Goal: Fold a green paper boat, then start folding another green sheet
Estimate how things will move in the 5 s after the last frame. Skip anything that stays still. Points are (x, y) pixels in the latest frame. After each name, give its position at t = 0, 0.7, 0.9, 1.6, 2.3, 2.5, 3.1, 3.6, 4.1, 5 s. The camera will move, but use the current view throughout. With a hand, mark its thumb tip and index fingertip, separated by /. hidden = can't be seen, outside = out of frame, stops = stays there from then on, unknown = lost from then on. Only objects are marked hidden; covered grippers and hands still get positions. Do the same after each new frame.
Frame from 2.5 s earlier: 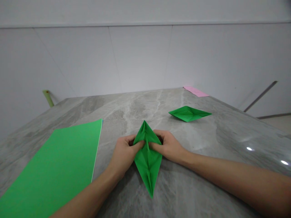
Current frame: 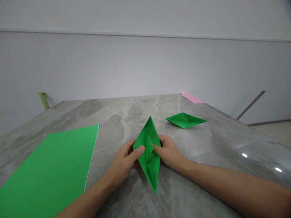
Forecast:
green paper boat: (149, 152) (143, 142) (140, 139) (130, 129) (146, 135) (151, 131) (156, 141) (165, 144) (167, 151) (170, 153)
nested stack of green paper boats: (185, 121) (185, 121) (185, 121) (158, 144) (152, 157) (151, 163) (149, 159) (150, 154) (150, 153) (153, 157)
left hand: (146, 146)/(149, 143) (138, 139)/(138, 149) (133, 136)/(132, 150) (124, 131)/(125, 142) (138, 145)/(132, 135) (145, 154)/(144, 142) (152, 164)/(151, 143) (158, 190)/(152, 147) (148, 171)/(154, 149) (150, 174)/(158, 151)
right hand: (146, 146)/(149, 149) (165, 125)/(165, 115) (178, 118)/(173, 115) (161, 135)/(157, 139) (153, 159)/(151, 147) (153, 147)/(150, 143) (155, 143)/(153, 138) (161, 132)/(160, 136) (156, 140)/(159, 141) (158, 139)/(159, 139)

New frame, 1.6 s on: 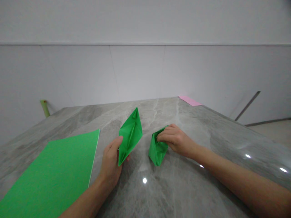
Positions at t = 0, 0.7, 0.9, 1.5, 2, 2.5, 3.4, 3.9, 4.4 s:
green paper boat: (130, 134) (145, 139) (151, 136) (156, 146) (164, 148) (166, 155) (170, 156) (173, 159) (175, 150)
nested stack of green paper boats: (158, 148) (152, 161) (152, 167) (149, 163) (150, 159) (150, 157) (154, 162) (153, 163) (152, 160)
left hand: (124, 137)/(125, 147) (138, 150)/(132, 141) (145, 158)/(144, 147) (152, 168)/(151, 147) (160, 195)/(152, 152) (149, 176)/(154, 153) (151, 179)/(158, 155) (149, 176)/(158, 153) (151, 169)/(154, 146)
right hand: (161, 139)/(157, 143) (153, 163)/(151, 151) (153, 151)/(150, 147) (155, 147)/(152, 143) (160, 136)/(159, 140) (156, 144)/(159, 145) (158, 144)/(159, 143) (161, 144)/(160, 143) (162, 144)/(164, 147)

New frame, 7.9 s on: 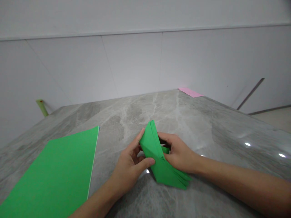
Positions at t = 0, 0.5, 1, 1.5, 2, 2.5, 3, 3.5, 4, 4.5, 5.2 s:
green paper boat: (165, 156) (153, 154) (148, 159) (136, 169) (136, 170) (136, 171) (132, 145) (145, 148) (139, 149) (142, 153) (145, 160)
nested stack of green paper boats: (158, 160) (150, 164) (145, 172) (129, 177) (128, 179) (127, 180) (134, 156) (143, 159) (138, 157) (141, 161) (144, 168)
left hand: (155, 160)/(146, 130) (153, 159)/(148, 139) (142, 144)/(136, 128) (133, 142)/(141, 132) (134, 143)/(146, 134) (135, 144)/(146, 135) (122, 131)/(126, 129) (144, 144)/(143, 136) (144, 144)/(142, 137) (146, 147)/(143, 138) (132, 136)/(132, 134)
right hand: (154, 154)/(148, 149) (155, 160)/(143, 144) (153, 166)/(142, 151) (155, 188)/(138, 165) (155, 208)/(134, 181) (156, 205)/(134, 181) (158, 159)/(142, 138) (149, 151)/(144, 141) (146, 160)/(155, 161) (144, 168)/(159, 170) (150, 175)/(168, 171)

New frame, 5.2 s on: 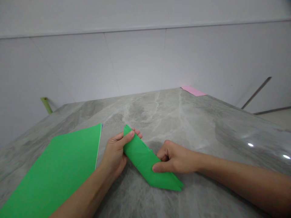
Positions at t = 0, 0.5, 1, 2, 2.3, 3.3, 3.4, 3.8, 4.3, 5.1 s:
green paper boat: (148, 157) (155, 139) (146, 135) (146, 157) (149, 142) (142, 132) (142, 132) (143, 133) stops
nested stack of green paper boats: (147, 165) (155, 147) (147, 141) (146, 166) (150, 149) (143, 139) stops
left hand: (135, 133)/(135, 131) (143, 140)/(144, 139) (137, 140)/(141, 139) (152, 161)/(139, 170) (147, 151)/(146, 157) (124, 128)/(124, 125) (124, 128)/(126, 125) (126, 131)/(127, 127) (138, 138)/(139, 134) (138, 138)/(141, 134)
right hand: (153, 172)/(171, 168) (160, 136)/(162, 143) (153, 136)/(155, 135) (153, 133)/(156, 139) (162, 118)/(161, 126) (158, 122)/(155, 123) (158, 123)/(155, 123) (156, 126)/(155, 127) (152, 140)/(148, 139) (152, 137)/(148, 138)

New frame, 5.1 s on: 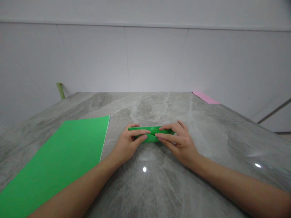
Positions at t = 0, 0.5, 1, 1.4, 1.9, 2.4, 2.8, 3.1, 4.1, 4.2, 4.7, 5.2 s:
green paper boat: (153, 131) (153, 131) (154, 131) (154, 132) (147, 148) (149, 155) (149, 155) (149, 151) (156, 151) (158, 147) (154, 136) (152, 136)
nested stack of green paper boats: (152, 139) (152, 138) (152, 139) (151, 142) (146, 159) (148, 166) (147, 166) (148, 162) (153, 161) (155, 157) (154, 142) (151, 145)
left hand: (146, 136)/(150, 132) (146, 136)/(150, 132) (146, 138)/(145, 139) (141, 127)/(143, 120) (149, 144)/(151, 144) (149, 154)/(150, 153) (148, 156)/(148, 155) (150, 148)/(149, 151) (156, 144)/(156, 144) (154, 139)/(156, 138) (155, 151)/(152, 124) (140, 126)/(146, 124)
right hand: (161, 137)/(156, 137) (161, 137)/(156, 136) (159, 141)/(158, 141) (163, 141)/(155, 144) (160, 152)/(153, 155) (159, 156)/(153, 159) (159, 157)/(154, 159) (162, 150)/(156, 152) (157, 143)/(161, 152) (159, 137)/(162, 148) (163, 132)/(168, 151) (158, 150)/(156, 147)

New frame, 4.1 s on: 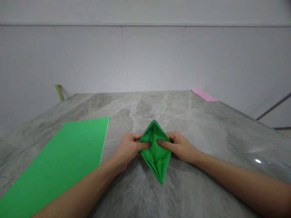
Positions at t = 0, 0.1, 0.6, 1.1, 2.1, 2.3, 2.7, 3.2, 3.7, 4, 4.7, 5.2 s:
green paper boat: (156, 150) (158, 145) (154, 134) (153, 135) (190, 112) stops
nested stack of green paper boats: (153, 159) (155, 156) (154, 141) (151, 144) (189, 115) (189, 119) stops
green paper sheet: (66, 161) (66, 161) (66, 161) (66, 161) (66, 161) (66, 161) (66, 161) (66, 161) (66, 161) (60, 160) (130, 175) (153, 155)
left hand: (156, 143)/(156, 143) (153, 138)/(155, 136) (154, 149)/(151, 124) (139, 126)/(146, 124) (138, 127)/(143, 126) (146, 134)/(147, 131) (125, 133)/(124, 130) (114, 125)/(106, 123) (111, 122)/(107, 116) (106, 119)/(106, 118) (159, 113)/(161, 115) (113, 114)/(121, 120)
right hand: (157, 142)/(160, 151) (158, 136)/(161, 147) (162, 131)/(168, 149) (157, 149)/(156, 146) (179, 124)/(176, 120) (163, 139)/(158, 139) (162, 140)/(157, 140) (162, 140)/(156, 139) (161, 139)/(155, 139) (161, 138)/(155, 138) (158, 142)/(154, 139) (167, 124)/(165, 124)

